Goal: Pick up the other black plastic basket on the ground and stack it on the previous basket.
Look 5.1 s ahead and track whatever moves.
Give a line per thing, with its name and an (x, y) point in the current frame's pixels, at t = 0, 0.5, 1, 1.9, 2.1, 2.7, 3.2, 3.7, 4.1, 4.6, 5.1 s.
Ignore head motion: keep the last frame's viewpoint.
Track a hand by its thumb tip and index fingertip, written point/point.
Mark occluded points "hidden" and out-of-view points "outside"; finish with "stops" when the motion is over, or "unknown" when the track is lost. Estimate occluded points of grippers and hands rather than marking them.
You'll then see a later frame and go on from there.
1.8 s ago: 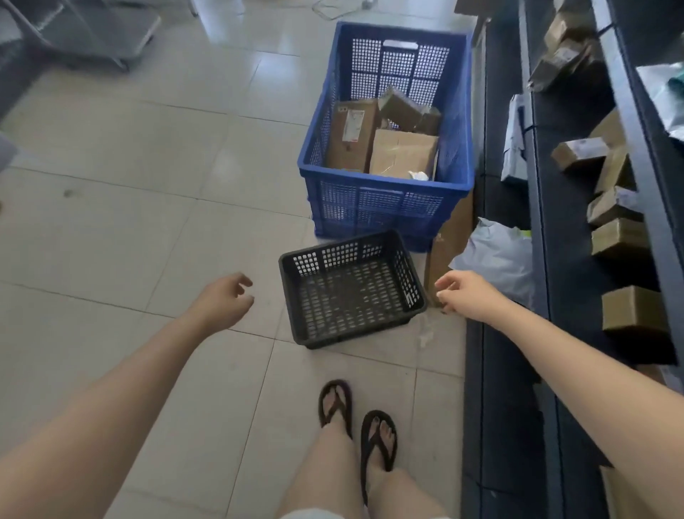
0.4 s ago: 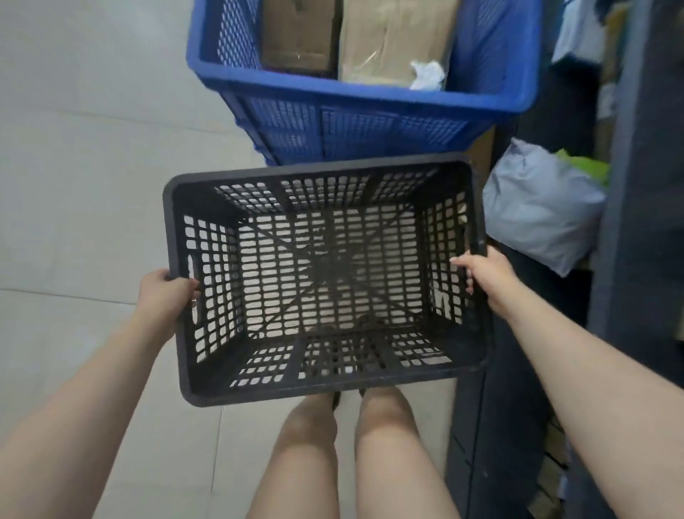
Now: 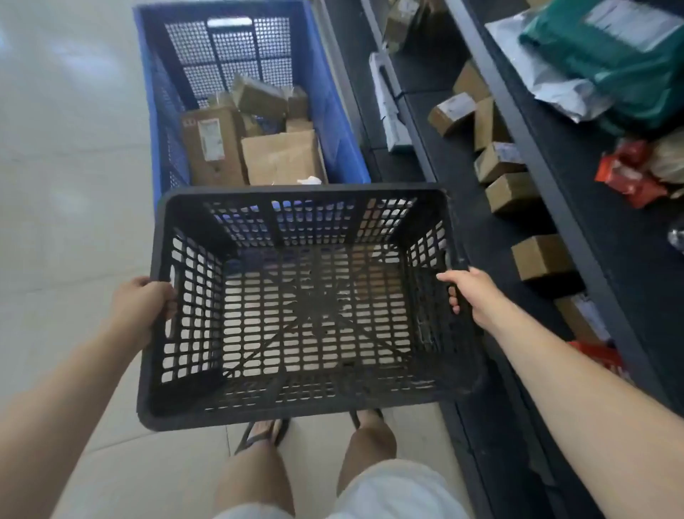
black plastic basket: (313, 303) (386, 443) outside hidden hidden hidden hidden hidden hidden hidden hidden
left hand: (168, 296)/(170, 289) (275, 310)/(274, 312) outside unknown
right hand: (437, 276)/(446, 276) outside unknown

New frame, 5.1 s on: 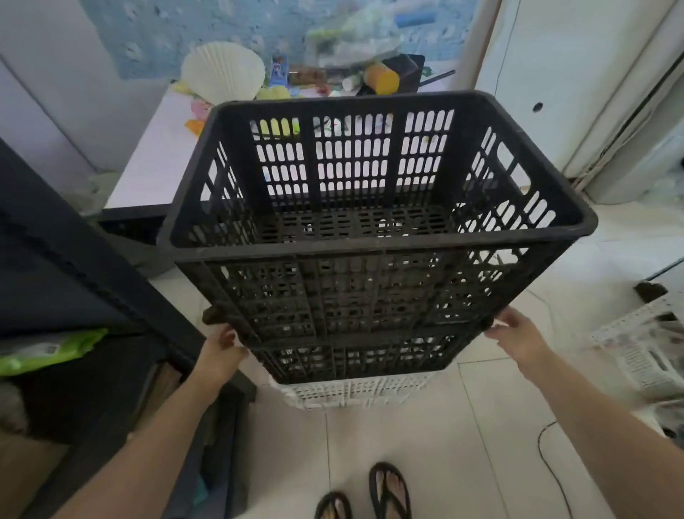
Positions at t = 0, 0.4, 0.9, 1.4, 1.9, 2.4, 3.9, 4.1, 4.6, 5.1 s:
black plastic basket: (363, 230) (355, 220) (350, 230) (352, 240) (351, 253) (351, 253) hidden hidden hidden hidden
black plastic basket: (361, 357) (361, 357) (361, 357) (361, 357) (361, 335) (354, 324) (349, 339) stops
white slotted plastic basket: (355, 388) (355, 388) (355, 388) (355, 388) (355, 388) (355, 388) (356, 369) (356, 361) (354, 355) (356, 354)
left hand: (245, 355)/(240, 333) (289, 341)/(246, 313) (287, 336)/(237, 315) (295, 348)/(247, 329) (306, 380)/(268, 359) (309, 387)/(275, 372) (302, 399)/(279, 401) (299, 395)/(286, 398) (300, 394)/(281, 397) (300, 394)/(276, 390)
right hand: (484, 335)/(484, 314) (452, 317)/(474, 297) (455, 325)/(481, 301) (449, 333)/(481, 305) (424, 377)/(447, 344) (417, 375)/(445, 350) (408, 387)/(429, 377) (409, 384)/(421, 375) (408, 382)/(427, 368) (407, 381)/(426, 367)

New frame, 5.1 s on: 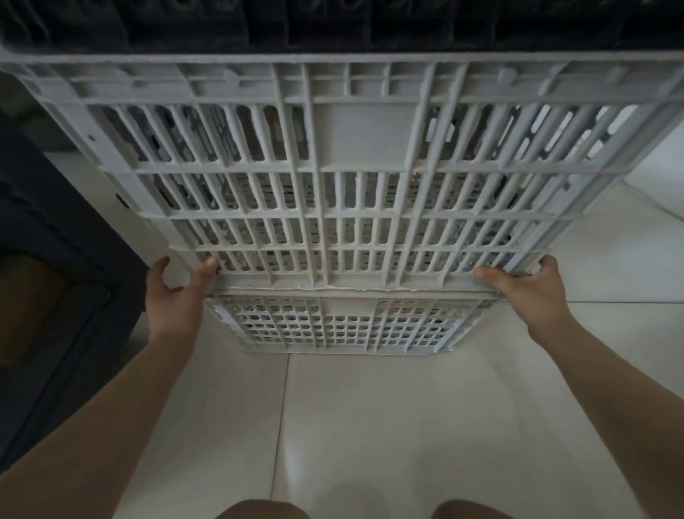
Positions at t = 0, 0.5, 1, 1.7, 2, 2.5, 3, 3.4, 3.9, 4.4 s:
white slotted plastic basket: (358, 182) (361, 178) (357, 177) (351, 177) (354, 178) (349, 176) (350, 177) (352, 175) (358, 150) (355, 135)
white grid plastic basket: (348, 324) (348, 324) (348, 324) (348, 324) (348, 324) (348, 324) (349, 321) (350, 321) (354, 290) (352, 275)
left hand: (210, 258)/(167, 256) (206, 258)/(200, 281) (198, 258)/(166, 263) (197, 260)/(174, 276) (193, 260)/(169, 276) (229, 270)/(191, 266) (262, 289)/(185, 269) (259, 291)/(185, 267) (271, 258)/(208, 238) (269, 239)/(214, 222)
right hand: (474, 269)/(518, 254) (473, 306)/(503, 251) (468, 302)/(505, 260) (513, 266)/(514, 249) (510, 261)/(513, 247) (467, 301)/(495, 253) (461, 295)/(501, 263) (434, 302)/(515, 262) (427, 255)/(512, 231) (423, 239)/(506, 220)

